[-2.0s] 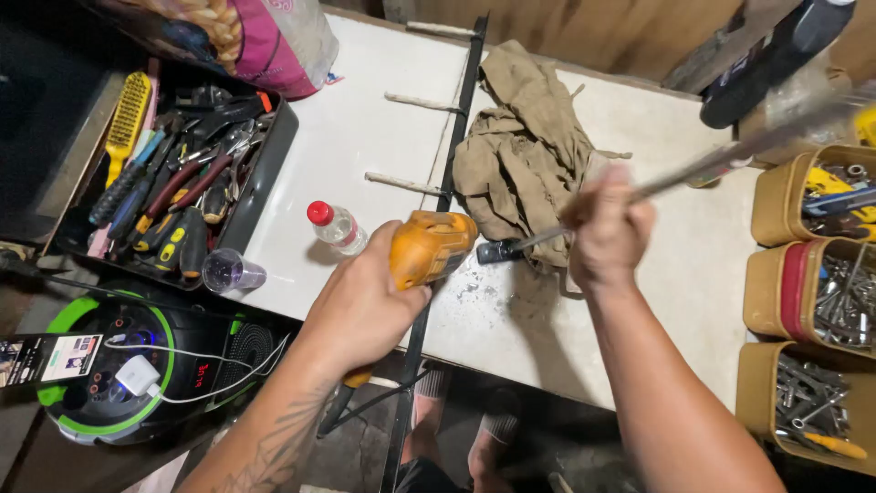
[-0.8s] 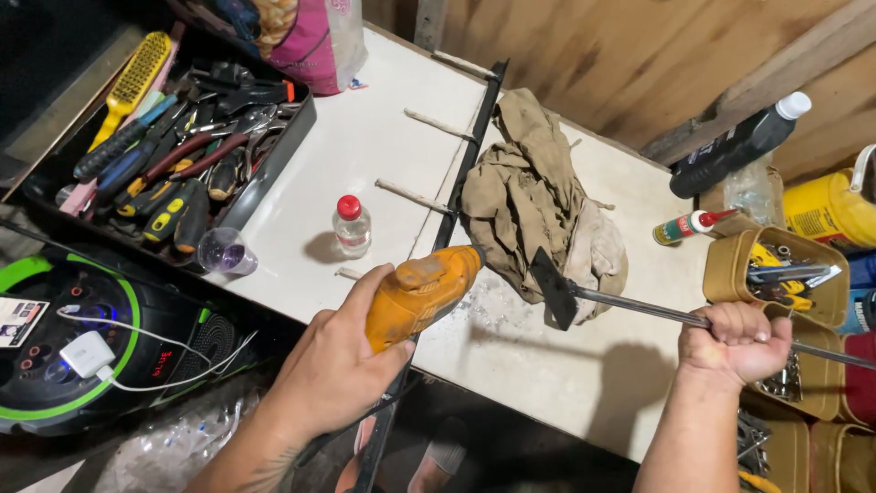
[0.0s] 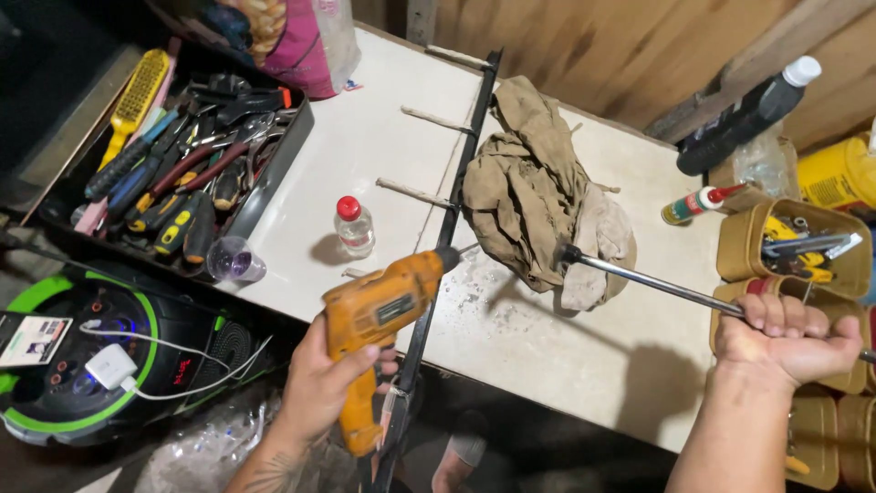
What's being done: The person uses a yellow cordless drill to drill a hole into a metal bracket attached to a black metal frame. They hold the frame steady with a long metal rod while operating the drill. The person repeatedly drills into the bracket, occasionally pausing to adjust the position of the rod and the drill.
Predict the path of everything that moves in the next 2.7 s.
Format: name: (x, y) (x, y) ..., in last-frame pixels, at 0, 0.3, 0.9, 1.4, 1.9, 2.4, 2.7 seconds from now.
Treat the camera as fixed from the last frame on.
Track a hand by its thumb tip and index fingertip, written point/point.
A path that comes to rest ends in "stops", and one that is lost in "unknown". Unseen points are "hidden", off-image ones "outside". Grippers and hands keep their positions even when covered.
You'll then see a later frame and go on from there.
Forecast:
yellow-orange electric drill: (381, 307) (378, 330) (372, 336) (374, 334) (393, 345) stops
chrome rod with black bracket plate: (719, 305) (687, 311) (685, 286) (690, 303) (741, 348) (548, 481) (450, 443)
left hand: (375, 350)/(364, 315) (370, 364)/(366, 338) (363, 364)/(360, 356) (370, 367)/(346, 358) (406, 404)/(371, 368) outside outside
right hand: (848, 320)/(814, 334) (797, 306)/(769, 327) (709, 258)/(683, 287) (721, 273)/(687, 304) (781, 327)/(751, 356) (505, 361)/(521, 373) (440, 460)/(447, 446)

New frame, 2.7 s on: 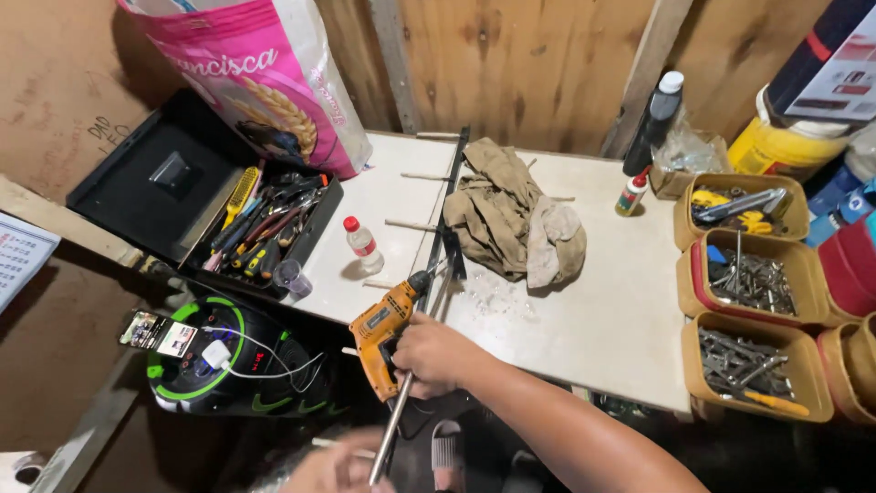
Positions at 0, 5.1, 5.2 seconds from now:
chrome rod with black bracket plate: (411, 370) (462, 276) (460, 277)
right hand: (404, 381)/(410, 374) (429, 312)/(448, 328) (427, 312)/(446, 329)

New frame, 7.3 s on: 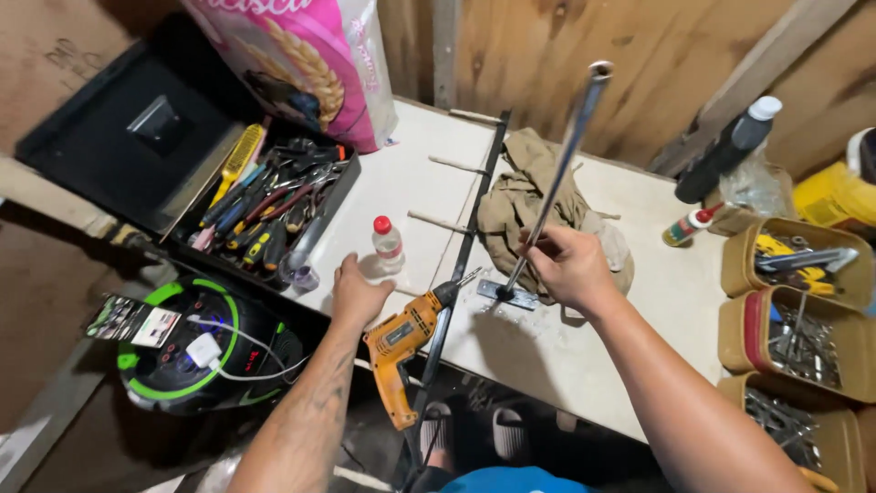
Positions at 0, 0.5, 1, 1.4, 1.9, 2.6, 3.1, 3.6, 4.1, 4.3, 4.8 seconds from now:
chrome rod with black bracket plate: (553, 189) (583, 186) (568, 182) (561, 178) (557, 176) stops
small clear bottle with red cap: (387, 244) (421, 244) (421, 259) (430, 255) (433, 249) (437, 246) (437, 247) stops
left hand: (390, 286)/(354, 255) (423, 270)/(415, 235) (425, 257)/(431, 252) (439, 249)/(440, 248) (445, 241)/(443, 242) (450, 240)/(446, 241) (448, 242)/(444, 243) (450, 245)/(445, 246) (450, 252)/(442, 254) stops
right hand: (522, 249)/(523, 234) (535, 221)/(534, 219) (533, 219)/(532, 219) (528, 221)/(526, 224) (530, 217)/(530, 221) stops

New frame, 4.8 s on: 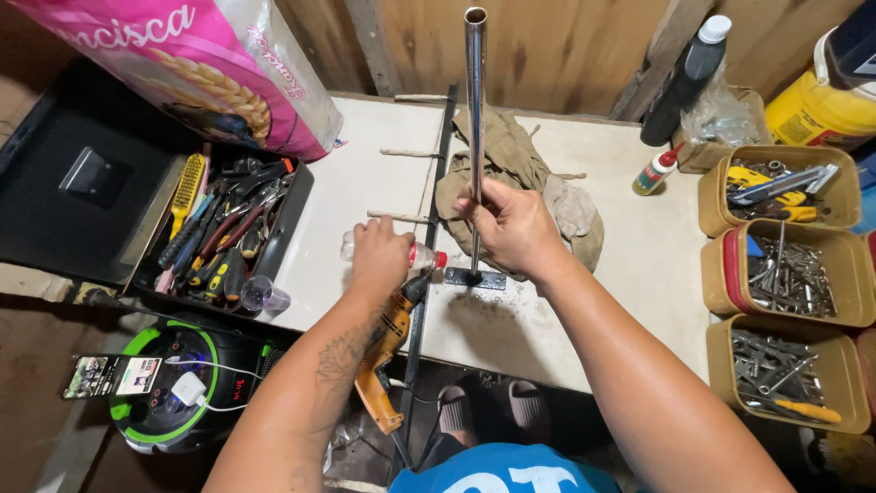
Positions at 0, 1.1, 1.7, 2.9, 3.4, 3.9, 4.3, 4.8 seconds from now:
yellow-orange electric drill: (390, 330) (390, 330) (383, 340) (375, 308) (386, 294) (410, 270) (416, 262) (440, 247)
chrome rod with black bracket plate: (476, 151) (498, 164) (474, 163) (473, 177) (470, 187) (475, 193) (479, 189) (476, 178)
small clear bottle with red cap: (394, 252) (348, 248) stops
left hand: (409, 247)/(408, 246) (357, 319)/(315, 297) (376, 378)/(371, 382) (373, 344)/(349, 327) (380, 327)/(358, 297) (398, 299)/(384, 265) (403, 290)/(388, 263) (441, 269)/(422, 235)
right hand: (461, 200)/(459, 204) (463, 170)/(471, 150) (507, 78)/(459, 113) (487, 81)/(465, 140) (466, 101)/(454, 154) (468, 93)/(462, 149) (467, 95)/(460, 147) (439, 222)/(437, 215)

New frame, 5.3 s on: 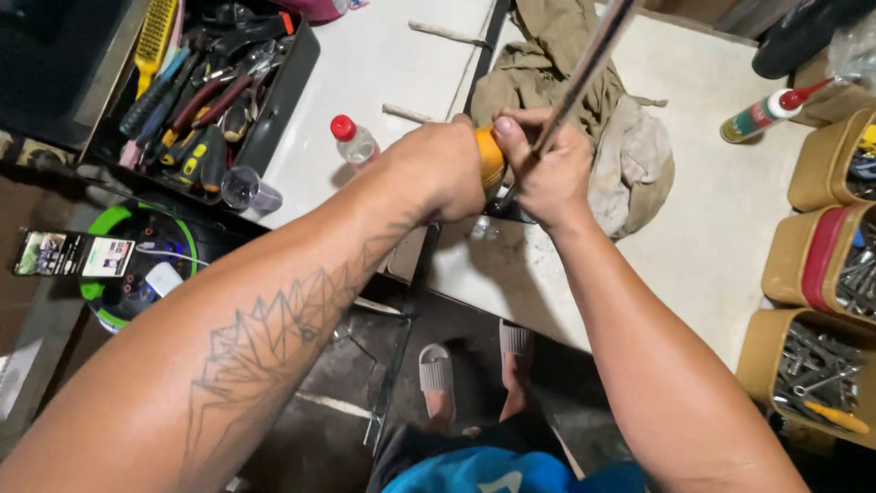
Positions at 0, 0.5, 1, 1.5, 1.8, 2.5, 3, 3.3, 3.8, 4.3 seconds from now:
chrome rod with black bracket plate: (564, 107) (578, 112) (583, 108) (583, 109) (588, 105) (594, 102) stops
left hand: (464, 190)/(455, 149) (465, 187)/(457, 154) (465, 186)/(456, 150) (467, 189)/(457, 148) (469, 183)/(461, 149) (477, 173)/(465, 148) stops
right hand: (496, 115)/(503, 108) (504, 118)/(506, 114) (503, 122)/(506, 115) (504, 121)/(507, 113) (508, 117)/(511, 109) (514, 113)/(517, 106) stops

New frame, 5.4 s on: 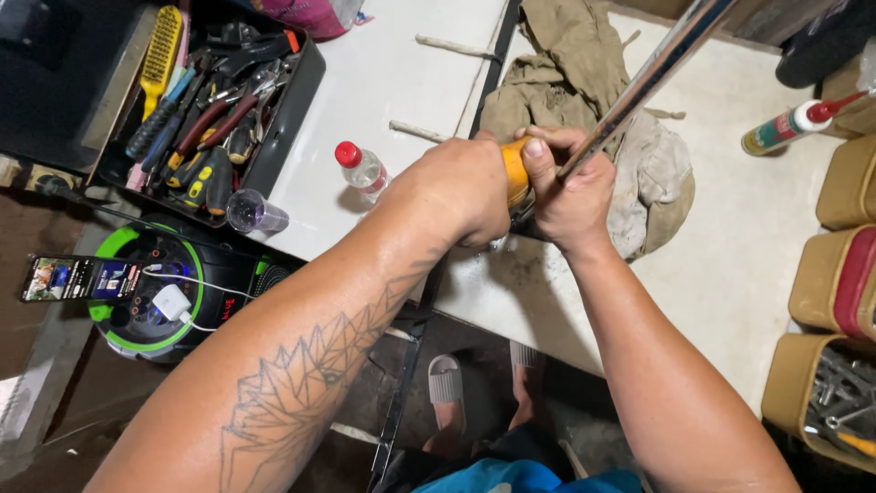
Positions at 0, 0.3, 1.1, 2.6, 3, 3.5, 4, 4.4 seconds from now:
yellow-orange electric drill: (513, 171) (515, 170) (516, 169) (515, 175) (518, 175) (511, 186) (508, 194) (508, 186)
chrome rod with black bracket plate: (612, 119) (613, 117) (612, 118) (603, 104) (602, 101) (604, 88) (610, 87) (606, 93)
small clear bottle with red cap: (361, 170) (361, 170) (361, 170) (361, 170) (361, 170) (361, 170) (361, 170) (387, 168)
left hand: (494, 196)/(478, 170) (495, 196)/(477, 169) (496, 196)/(478, 170) (500, 202)/(476, 173) (504, 208)/(477, 173) (549, 227)/(497, 191) (371, 219)/(310, 165) (392, 192)/(378, 154)
right hand: (528, 136)/(530, 129) (530, 134)/(532, 127) (531, 134)/(530, 129) (526, 136)/(525, 128) (525, 133)/(523, 126) (532, 125)/(520, 130) (539, 120)/(528, 123) (540, 117)/(526, 122)

